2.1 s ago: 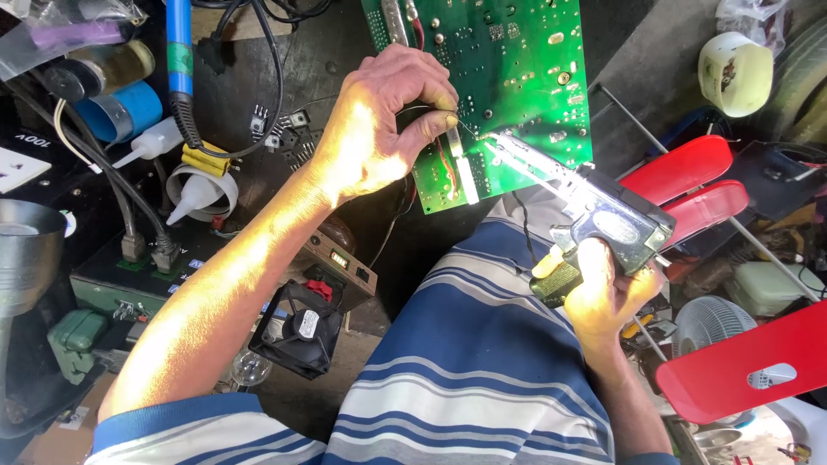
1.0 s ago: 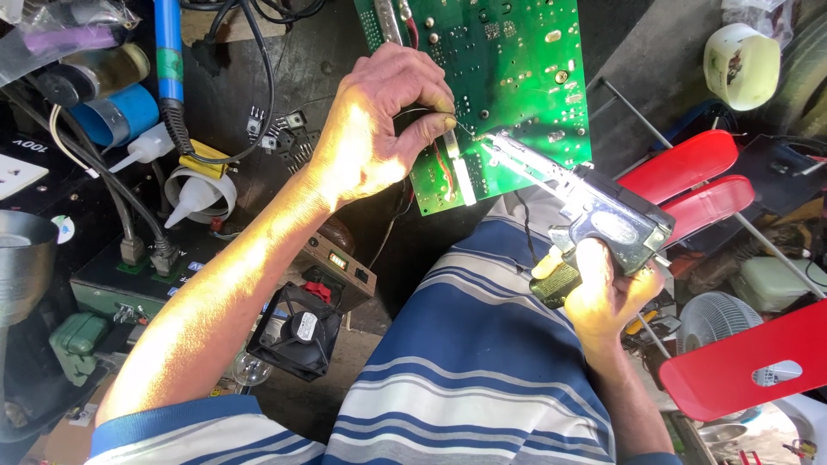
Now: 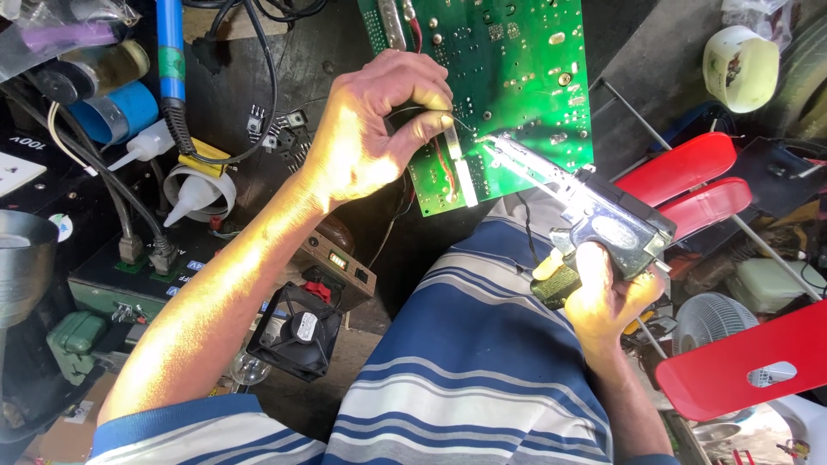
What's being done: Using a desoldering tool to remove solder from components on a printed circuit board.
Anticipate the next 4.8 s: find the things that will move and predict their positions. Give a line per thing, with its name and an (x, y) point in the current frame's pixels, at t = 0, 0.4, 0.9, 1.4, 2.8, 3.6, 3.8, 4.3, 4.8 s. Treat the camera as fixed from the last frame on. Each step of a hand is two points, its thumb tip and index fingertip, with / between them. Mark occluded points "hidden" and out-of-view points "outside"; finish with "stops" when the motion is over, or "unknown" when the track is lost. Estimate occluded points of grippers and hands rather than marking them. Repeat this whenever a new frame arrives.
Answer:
black and silver soldering gun: (597, 222) (596, 222) (600, 224) (615, 225) (597, 210) stops
thin solder wire: (463, 125) (460, 121) (442, 103) (428, 104) (436, 120) (455, 123) (456, 123) (459, 122) (445, 106)
left hand: (450, 115)/(441, 119) (443, 111)/(439, 113) (420, 105)/(420, 99) (412, 113)/(407, 101) (413, 114)/(412, 122) (432, 121)/(429, 125) (432, 121)/(432, 124) (437, 121)/(437, 124) (421, 109)/(412, 115)
right hand: (588, 246)/(609, 238) (590, 247)/(605, 236) (592, 248)/(600, 236) (609, 252)/(641, 247) (594, 237)/(616, 223) (588, 235)/(607, 221) (588, 237)/(599, 226) (591, 240)/(626, 234) (587, 242)/(630, 235)

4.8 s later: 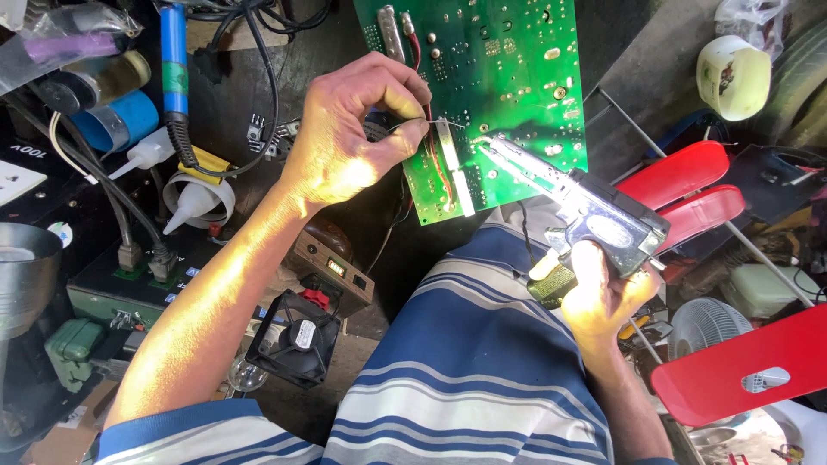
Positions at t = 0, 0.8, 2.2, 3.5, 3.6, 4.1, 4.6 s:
thin solder wire: (445, 121) (444, 122) (444, 129) (457, 142) stops
left hand: (421, 124)/(412, 130) (420, 123)/(412, 130) (422, 129)/(413, 133) (437, 138)/(437, 139) (436, 139)/(438, 139) (438, 140)/(440, 140) (441, 141)/(445, 139)

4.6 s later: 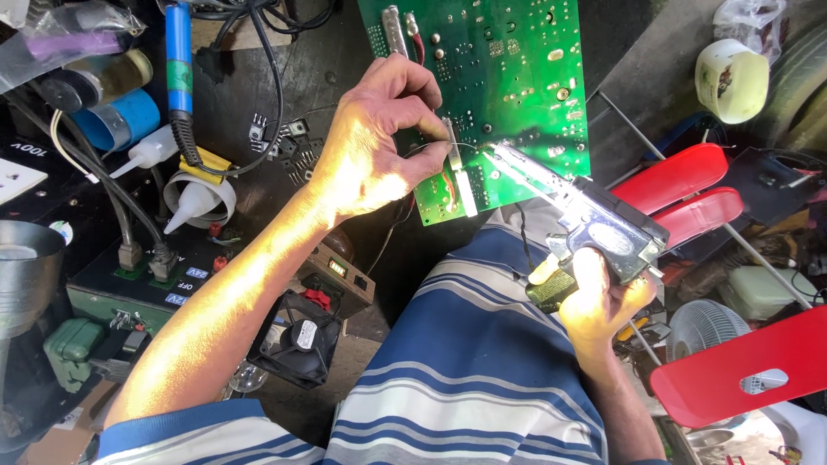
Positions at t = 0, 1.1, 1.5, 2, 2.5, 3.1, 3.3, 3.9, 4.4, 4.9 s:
black and silver soldering gun: (593, 230) (590, 229) (589, 230) (619, 237) (646, 255) (634, 248) (622, 239) stops
thin solder wire: (464, 143) (456, 132) (456, 128) (449, 117) (425, 164) (471, 222) (469, 189) (476, 196) stops
left hand: (446, 142)/(450, 140) (431, 132)/(428, 134) (433, 127)/(428, 131) (428, 122)/(422, 125) (403, 174)/(404, 175) (458, 241)/(461, 238) (453, 203)/(458, 200) (455, 224)/(465, 212) (459, 224)/(463, 211) (465, 214)/(464, 213)
right hand: (587, 255)/(623, 247) (584, 254)/(607, 241) (582, 255)/(602, 243) (612, 270)/(654, 271) (641, 286)/(682, 269) (623, 279)/(651, 280) (604, 263)/(637, 262) (601, 258)/(641, 254) stops

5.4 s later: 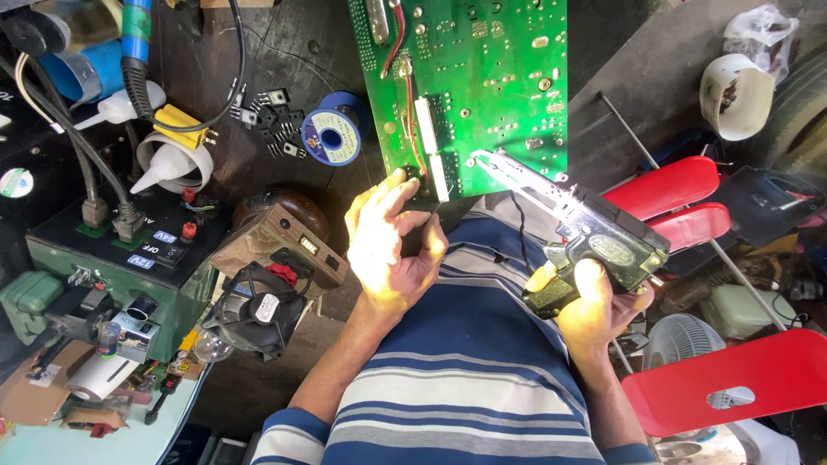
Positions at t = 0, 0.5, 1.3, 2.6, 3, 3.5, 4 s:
black and silver soldering gun: (594, 239) (595, 241) (608, 248) (572, 237) stops
thin solder wire: (442, 198) (452, 199) (456, 202) (450, 182) stops
left hand: (431, 215)/(430, 216) (438, 214)/(437, 212) (446, 218)/(442, 217) (446, 200)/(442, 196) stops
right hand: (577, 263)/(610, 268) (581, 273)/(623, 253) (592, 278)/(641, 258) (565, 258)/(600, 257) (566, 257)/(599, 258) (564, 260)/(595, 258) (566, 260)/(593, 259)

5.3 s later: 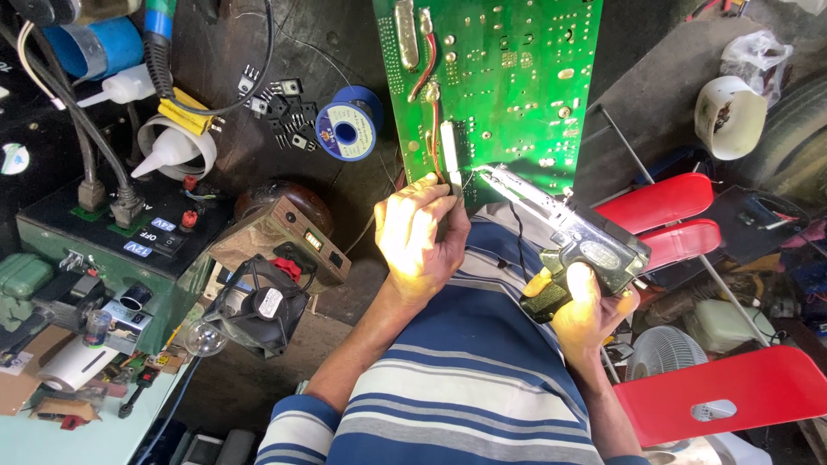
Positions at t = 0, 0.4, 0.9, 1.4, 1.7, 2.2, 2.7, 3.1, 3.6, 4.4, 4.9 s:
black and silver soldering gun: (581, 242) (580, 243) (579, 243) (578, 244) (577, 246) (578, 244) (580, 251) (642, 281) (629, 277) (605, 252) (595, 244)
thin solder wire: (467, 182) (465, 184) (465, 184) (460, 192) (456, 198) (449, 205) (448, 212) (444, 211) (444, 214) (461, 190) (462, 183)
left hand: (458, 199)/(457, 199) (457, 200)/(456, 198) (456, 194)/(459, 194) (453, 203)/(452, 204) (449, 210)/(447, 208) (441, 219)/(440, 211) (436, 225)/(437, 215) (427, 223)/(426, 216) (420, 235)/(426, 217) (443, 197)/(448, 187) (451, 197)/(449, 191)
right hand: (566, 264)/(595, 265) (566, 258)/(589, 256) (567, 257)/(595, 257) (564, 259)/(588, 257) (565, 260)/(589, 257) (562, 264)/(591, 261) (583, 270)/(622, 271) (623, 312)/(654, 287) (615, 308)/(638, 291) (598, 284)/(622, 267) (581, 270)/(603, 256)

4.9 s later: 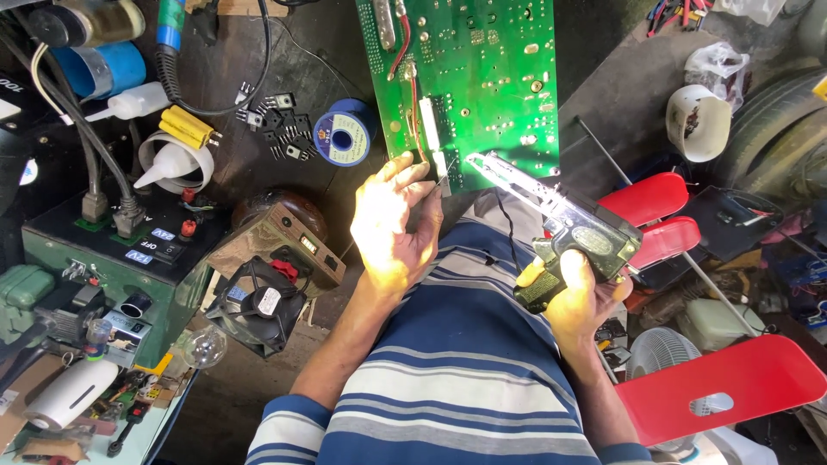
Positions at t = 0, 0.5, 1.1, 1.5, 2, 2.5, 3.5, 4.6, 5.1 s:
thin solder wire: (446, 172) (448, 168) (447, 168) (447, 170) (448, 169) (450, 168) (450, 164) (423, 178) (417, 193)
left hand: (437, 186)/(435, 180) (437, 184)/(434, 176) (435, 186)/(434, 176) (436, 188)/(435, 179) (441, 185)/(437, 179) (441, 184)/(437, 179) (443, 177)/(441, 172) (404, 195)/(405, 184) (409, 207)/(408, 195)
right hand: (563, 254)/(582, 239) (559, 244)/(584, 228) (564, 250)/(586, 237) (555, 240)/(584, 231) (552, 238)/(580, 231) (556, 243)/(579, 231) (555, 242)/(568, 233) (558, 238)/(571, 227) (555, 235)/(573, 228)

